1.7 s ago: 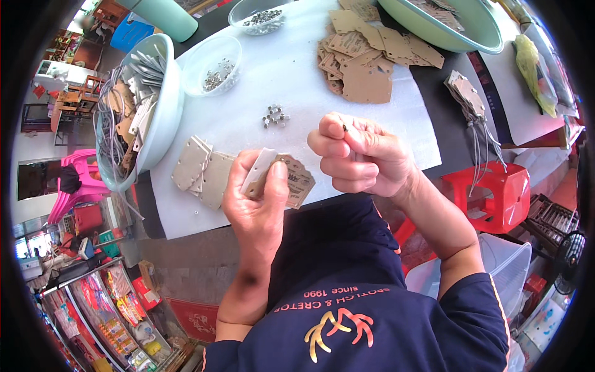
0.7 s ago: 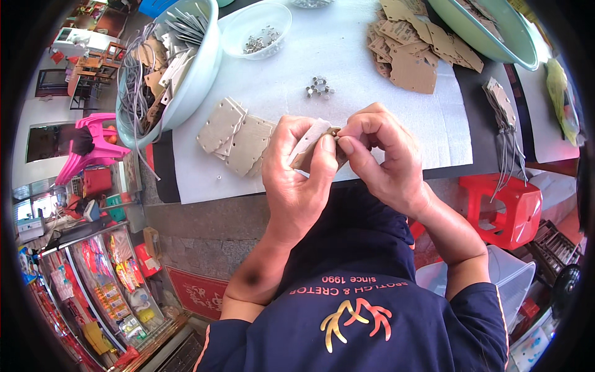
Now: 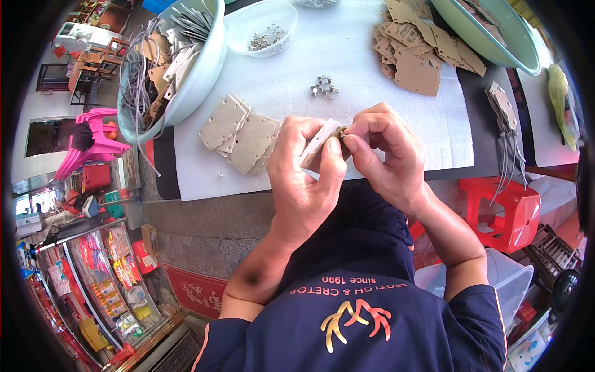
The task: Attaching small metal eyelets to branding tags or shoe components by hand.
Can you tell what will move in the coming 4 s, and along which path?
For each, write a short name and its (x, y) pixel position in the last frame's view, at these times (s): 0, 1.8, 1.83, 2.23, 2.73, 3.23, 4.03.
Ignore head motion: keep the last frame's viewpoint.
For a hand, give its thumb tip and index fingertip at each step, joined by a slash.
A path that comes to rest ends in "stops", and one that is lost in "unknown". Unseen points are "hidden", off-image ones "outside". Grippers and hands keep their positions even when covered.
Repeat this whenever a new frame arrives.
stack of brown printed tag and pale backing pieces: (324, 146) (319, 150) (318, 150) (318, 149) (326, 152) (327, 153) (294, 132)
small metal eyelet: (342, 133) (338, 134) (338, 134) (339, 136) (338, 135) (337, 133) (296, 109)
left hand: (332, 141)/(329, 135) (333, 142)/(325, 136) (332, 142)/(325, 136) (331, 142)/(325, 135) (335, 145)/(327, 144) (322, 136)/(321, 135) (282, 137)/(315, 112)
right hand: (347, 141)/(354, 134) (346, 142)/(349, 134) (346, 143)/(349, 134) (344, 146)/(341, 131) (348, 147)/(354, 136) (346, 138)/(339, 130) (314, 158)/(320, 147)

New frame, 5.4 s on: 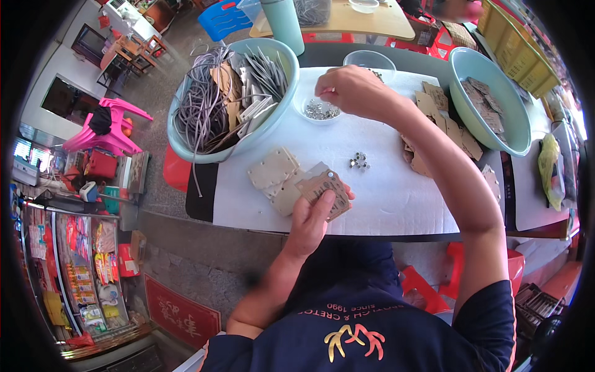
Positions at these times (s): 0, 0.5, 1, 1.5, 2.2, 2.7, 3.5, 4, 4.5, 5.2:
stack of brown printed tag and pale backing pieces: (324, 191) (325, 194) (325, 195) (326, 197) (331, 203) (350, 212) stops
small metal eyelet: (331, 175) (331, 178) (334, 180) (336, 183) (344, 193) (367, 206) stops
clear plastic bowl of small silver eyelets: (319, 102) (319, 102) (320, 107) (323, 99) (326, 117) (325, 143) (321, 145) (327, 143) stops
left hand: (329, 193)/(341, 181) (331, 196)/(343, 185) (332, 197)/(344, 187) (332, 199)/(345, 190) (338, 209)/(352, 204) (356, 220)/(358, 222) (355, 218)/(360, 220) stops
right hand: (327, 92)/(324, 88) (323, 115)/(315, 108) (326, 107)/(320, 108) (329, 82)/(331, 82) (352, 105)/(355, 113) (358, 128)/(357, 117) (357, 133)/(351, 117) (360, 130)/(355, 114) (361, 131)/(356, 114) (363, 126)/(358, 110)

